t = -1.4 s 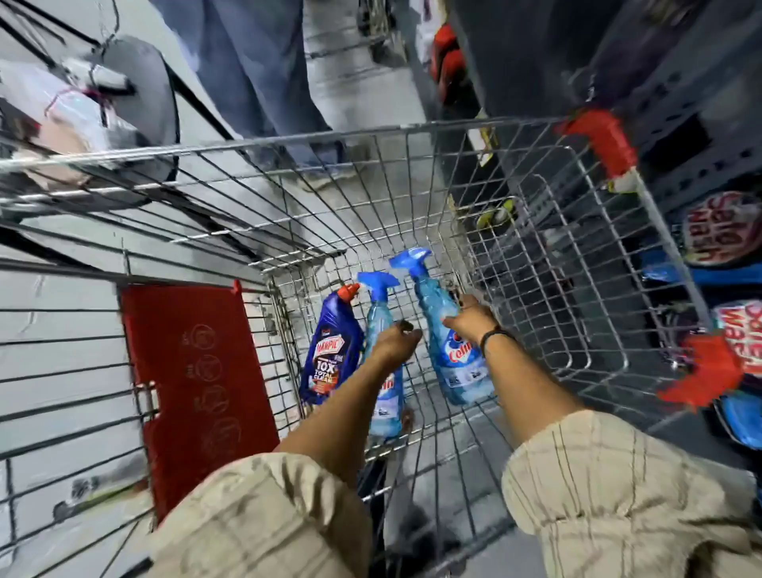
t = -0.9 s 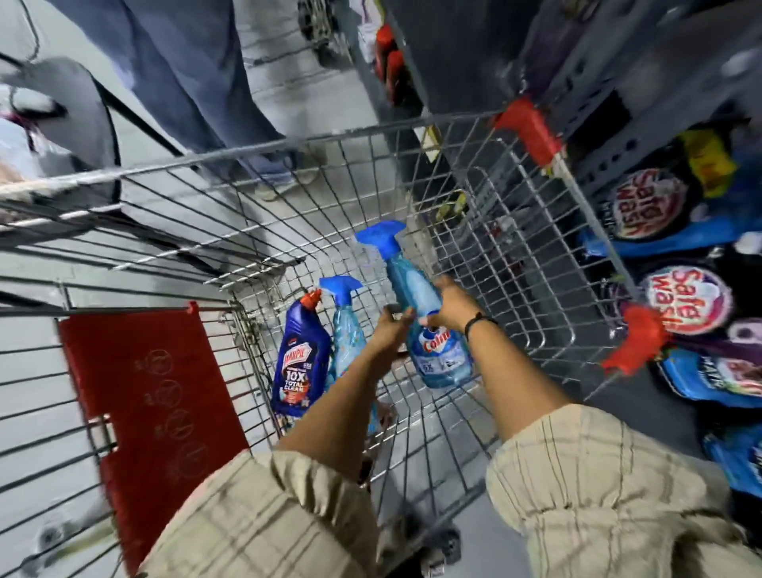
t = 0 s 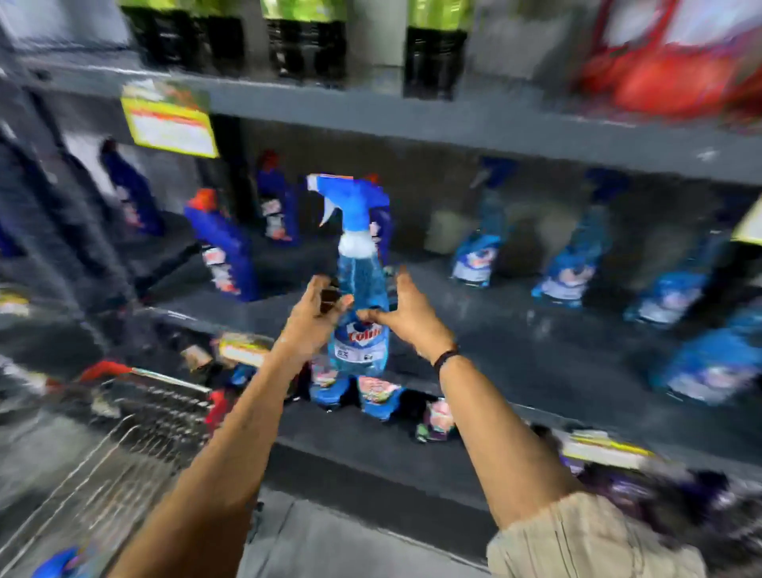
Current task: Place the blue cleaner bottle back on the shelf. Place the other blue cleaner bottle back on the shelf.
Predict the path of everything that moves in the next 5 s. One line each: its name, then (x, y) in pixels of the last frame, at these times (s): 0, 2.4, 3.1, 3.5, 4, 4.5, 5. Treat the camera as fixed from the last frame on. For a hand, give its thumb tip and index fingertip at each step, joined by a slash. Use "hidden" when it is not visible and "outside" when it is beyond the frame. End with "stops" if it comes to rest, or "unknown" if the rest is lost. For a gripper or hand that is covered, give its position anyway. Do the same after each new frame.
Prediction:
light blue Colin spray bottle: (360, 296) hidden hidden (586, 327) stops
light blue Colin spray bottle: (57, 565) outside (51, 478) (217, 321) (474, 279) (473, 291) (475, 306)
left hand: (350, 303)/(339, 294) outside (53, 521)/(26, 524) (222, 372)/(196, 350) (459, 322)/(439, 299) (461, 328)/(445, 304) (259, 334)/(259, 341)
right hand: (357, 313)/(382, 278) outside (46, 496)/(77, 453) (212, 350)/(240, 308) (473, 305)/(504, 273) (471, 315)/(500, 283) (387, 342)/(398, 344)

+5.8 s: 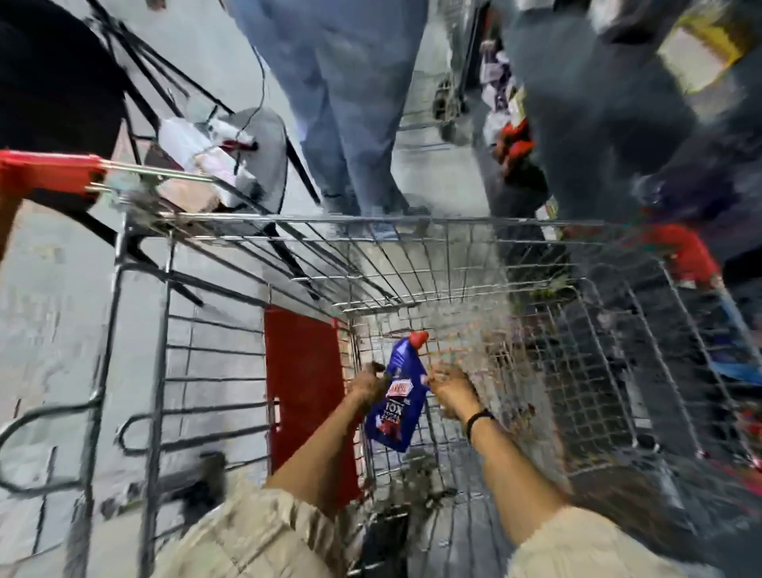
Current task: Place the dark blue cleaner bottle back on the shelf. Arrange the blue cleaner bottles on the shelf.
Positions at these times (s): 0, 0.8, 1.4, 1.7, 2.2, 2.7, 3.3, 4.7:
dark blue Harpic bottle: (399, 393) (430, 378) outside hidden hidden hidden hidden hidden
left hand: (390, 373)/(382, 375) (419, 367)/(414, 364) outside unknown
right hand: (422, 379)/(428, 377) (433, 381)/(453, 359) outside unknown

